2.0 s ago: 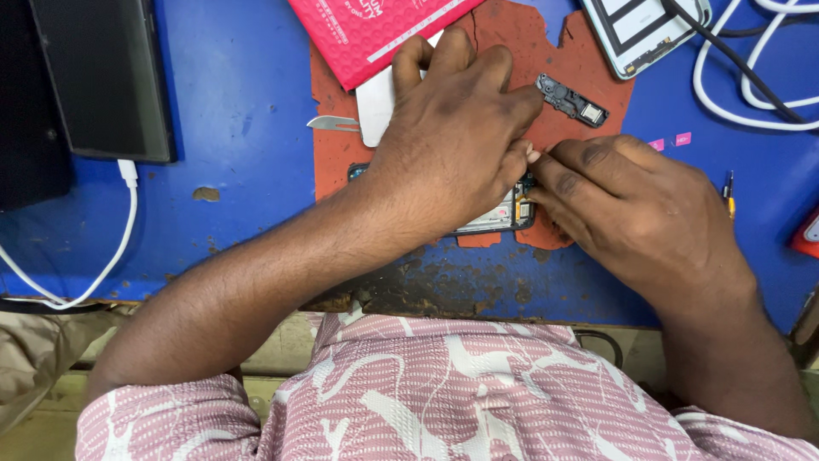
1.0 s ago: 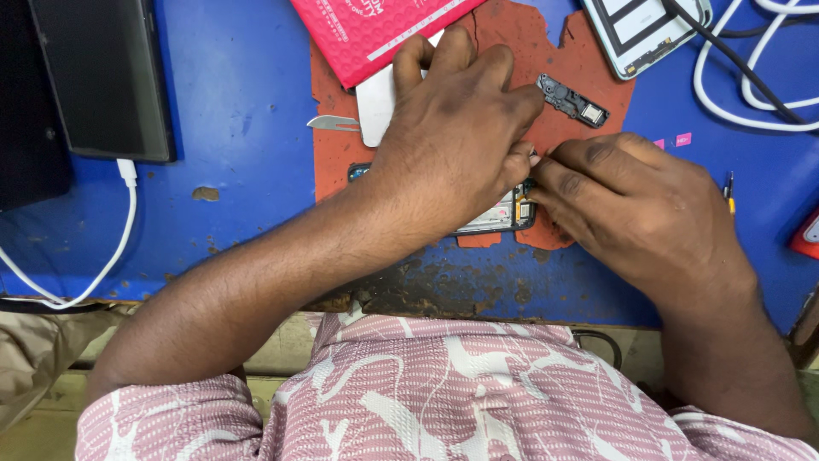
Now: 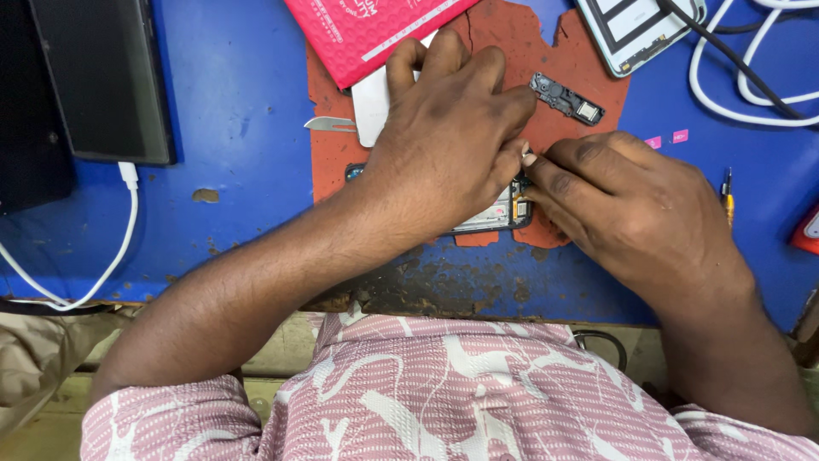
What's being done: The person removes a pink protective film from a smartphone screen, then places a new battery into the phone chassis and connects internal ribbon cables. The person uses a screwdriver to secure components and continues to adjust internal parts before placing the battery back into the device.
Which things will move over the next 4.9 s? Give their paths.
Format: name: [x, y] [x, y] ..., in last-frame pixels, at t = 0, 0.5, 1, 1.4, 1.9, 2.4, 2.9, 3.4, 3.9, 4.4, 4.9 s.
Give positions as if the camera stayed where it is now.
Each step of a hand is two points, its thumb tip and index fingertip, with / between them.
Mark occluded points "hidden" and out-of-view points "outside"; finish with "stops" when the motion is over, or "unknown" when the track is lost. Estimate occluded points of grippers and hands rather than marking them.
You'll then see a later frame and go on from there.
opened smartphone chassis: [443, 199] [440, 198] [439, 198] [437, 197] [439, 205] [442, 212] [443, 214] [445, 211] [438, 204] [478, 174] [445, 180]
left hand: [523, 149]/[514, 116] [514, 152]/[516, 113] [514, 152]/[513, 117] [508, 154]/[513, 118] [507, 154]/[515, 118] [521, 151]/[521, 127] [510, 155]/[513, 134] [514, 152]/[518, 129] [492, 233]/[508, 195] [354, 253]/[347, 236] [269, 262]/[264, 252]
right hand: [534, 197]/[533, 165] [528, 200]/[545, 170] [527, 199]/[548, 172] [525, 200]/[547, 173] [529, 205]/[546, 178] [529, 208]/[547, 181] [532, 209]/[543, 177] [528, 209]/[544, 176] [526, 207]/[551, 181] [547, 176]/[565, 158] [519, 183]/[516, 168]

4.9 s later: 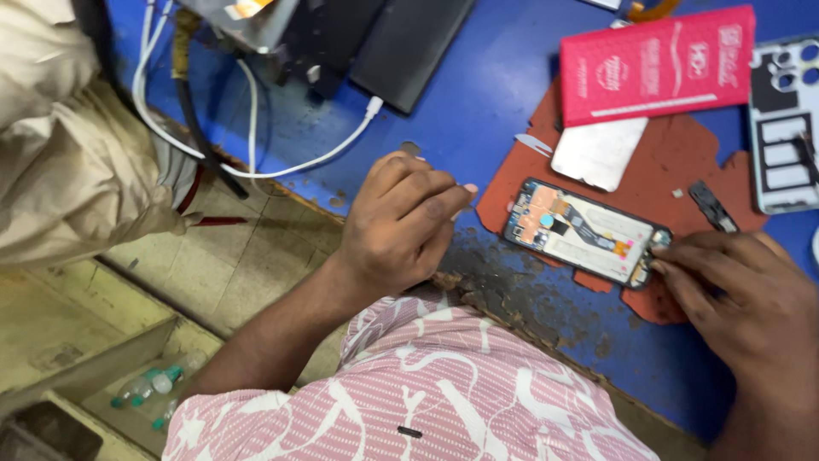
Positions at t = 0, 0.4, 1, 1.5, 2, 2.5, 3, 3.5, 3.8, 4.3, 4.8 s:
opened smartphone chassis: [586, 232] [551, 249] [563, 218] [560, 206] [559, 196] [557, 196] [557, 193] [553, 194] stops
left hand: [448, 207]/[464, 192] [567, 331]/[602, 281] [561, 257]/[616, 228] [582, 281]/[616, 256] [574, 273]/[610, 249] [570, 276]/[607, 250] [578, 271]/[611, 246] [573, 272]/[604, 250] [574, 270]/[597, 255] stops
right hand: [662, 263]/[668, 247] [644, 299]/[635, 270] [647, 284]/[639, 259] [656, 278]/[645, 247] [653, 248]/[646, 229] [648, 251]/[647, 228] [664, 253]/[656, 225] [660, 253]/[650, 226] [674, 211]/[681, 202] [646, 216]/[661, 202] [640, 211]/[655, 197]

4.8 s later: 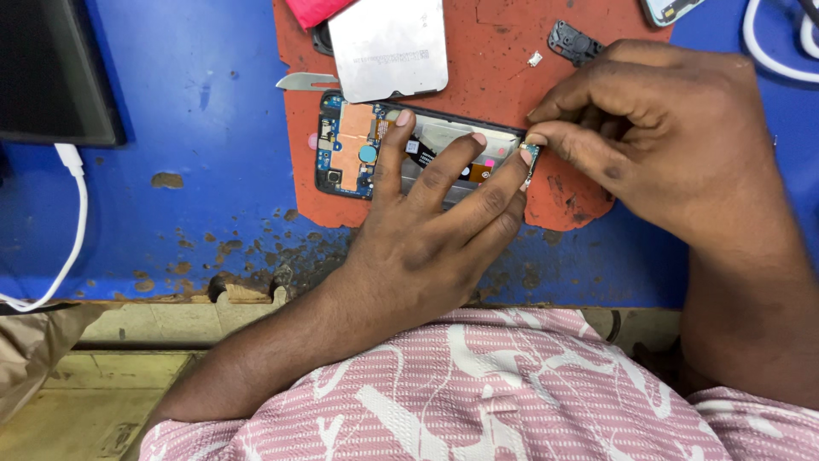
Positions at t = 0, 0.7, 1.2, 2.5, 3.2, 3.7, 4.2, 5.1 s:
opened smartphone chassis: [427, 152] [429, 150] [428, 151] [408, 178] [408, 173] [409, 166] [409, 165] [411, 160]
yellow precision screwdriver: [775, 178] [775, 178] [775, 178] [747, 206] [680, 216] [648, 195] [648, 193] [645, 189]
left hand: [495, 226]/[507, 201] [496, 225]/[508, 203] [487, 224]/[504, 206] [466, 238]/[481, 224] [463, 244]/[485, 227] [476, 240]/[482, 222] [475, 239]/[488, 216] [478, 234]/[491, 211]
right hand: [538, 132]/[549, 107] [530, 135]/[550, 109] [583, 133]/[574, 114] [744, 238]/[751, 231] [595, 196]/[605, 182] [568, 178]/[602, 165] [570, 177]/[604, 163] [567, 173]/[604, 158]

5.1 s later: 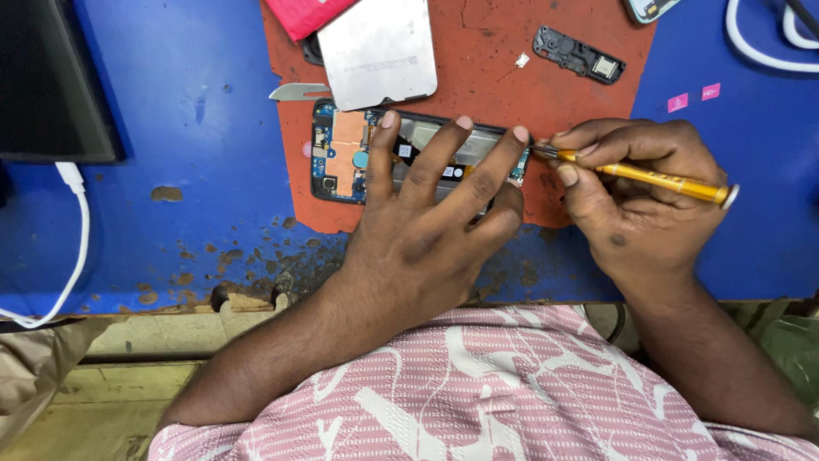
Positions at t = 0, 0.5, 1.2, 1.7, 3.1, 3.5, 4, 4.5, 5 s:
opened smartphone chassis: [420, 158] [421, 156] [420, 156] [422, 159] [418, 159] [417, 163] [415, 164] [414, 166] [408, 169]
yellow precision screwdriver: [642, 175] [644, 173] [641, 173] [644, 179] [631, 181] [629, 179] [620, 179] [610, 184] [596, 186]
left hand: [486, 225]/[498, 203] [488, 222]/[501, 200] [484, 225]/[503, 198] [488, 228]/[505, 198] [481, 224]/[490, 201] [474, 227]/[496, 201] [476, 231]/[494, 202] [466, 235]/[494, 202] [462, 239]/[489, 204]
right hand: [568, 164]/[602, 147] [569, 163]/[602, 146] [569, 161]/[602, 145] [570, 163]/[603, 150] [559, 159]/[589, 149] [555, 163]/[586, 148] [548, 163]/[573, 149] [538, 167]/[559, 153] [526, 166]/[543, 156]

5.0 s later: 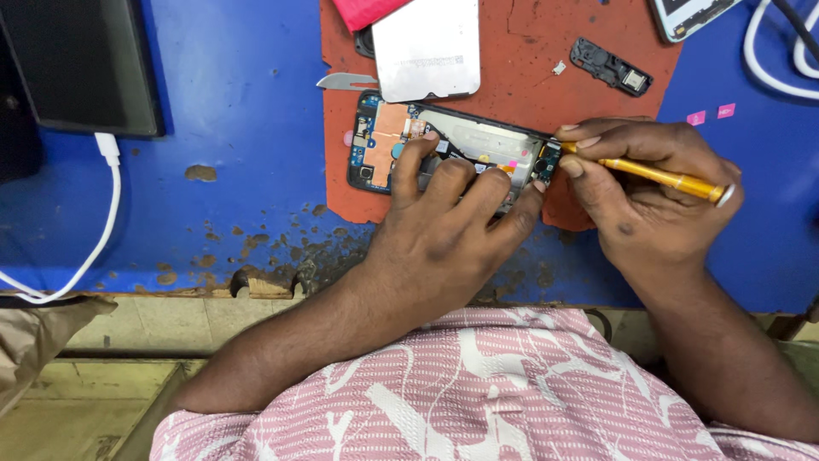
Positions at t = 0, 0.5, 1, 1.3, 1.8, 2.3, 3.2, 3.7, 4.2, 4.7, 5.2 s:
opened smartphone chassis: [452, 155] [449, 153] [448, 153] [445, 154] [445, 173] [450, 233] [448, 218] [460, 213] [464, 212] [461, 209] [461, 204]
yellow precision screwdriver: [646, 173] [624, 170] [611, 172] [603, 174] [685, 259] [558, 326] [725, 226] [760, 220] stops
left hand: [500, 226]/[529, 193] [499, 224]/[525, 192] [500, 223]/[523, 193] [498, 226]/[521, 196] [495, 248]/[528, 218] [359, 248]/[374, 218] [467, 276]/[471, 245] [506, 257]/[538, 225] [518, 254]/[545, 211] [513, 244]/[540, 201] [522, 249]/[544, 196]
right hand: [574, 154]/[593, 144] [559, 152]/[578, 142] [550, 158]/[562, 142] [548, 156]/[558, 144] [593, 219]/[632, 159] [501, 273]/[542, 180] [685, 218]/[720, 211] [666, 212]/[697, 194] [579, 242]/[563, 224] [572, 241]/[560, 223] [601, 250]/[579, 227]

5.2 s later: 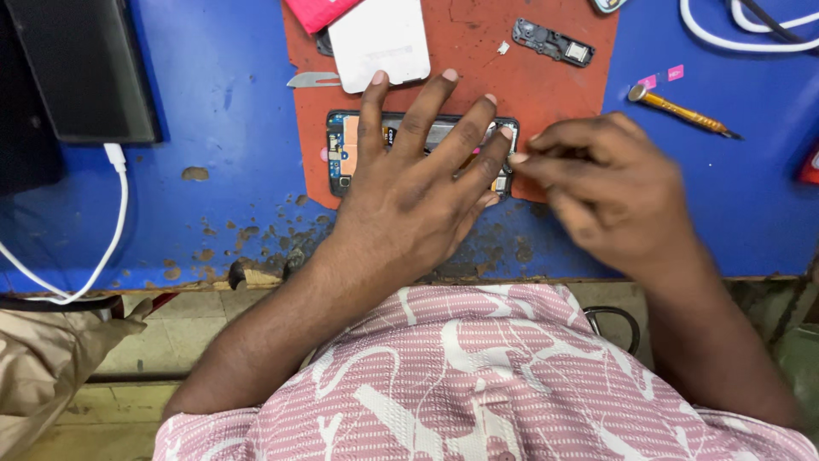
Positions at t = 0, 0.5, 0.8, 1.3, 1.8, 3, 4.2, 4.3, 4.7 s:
opened smartphone chassis: [422, 155] [425, 155] [424, 151] [433, 142] [424, 180] stops
left hand: [486, 196]/[497, 141] [487, 198]/[496, 143] [482, 194]/[487, 149] [481, 192]/[485, 146] [201, 191]/[188, 162] outside/[0, 237] [560, 272]/[569, 258] [571, 274]/[576, 260] [587, 262]/[582, 266]
right hand: [558, 188]/[530, 164] [605, 99]/[598, 86] [591, 83]/[586, 65] [599, 79]/[590, 77] [606, 88]/[589, 82] [531, 154]/[525, 145] [570, 256]/[586, 250] [578, 260]/[594, 253] [596, 274]/[622, 275]

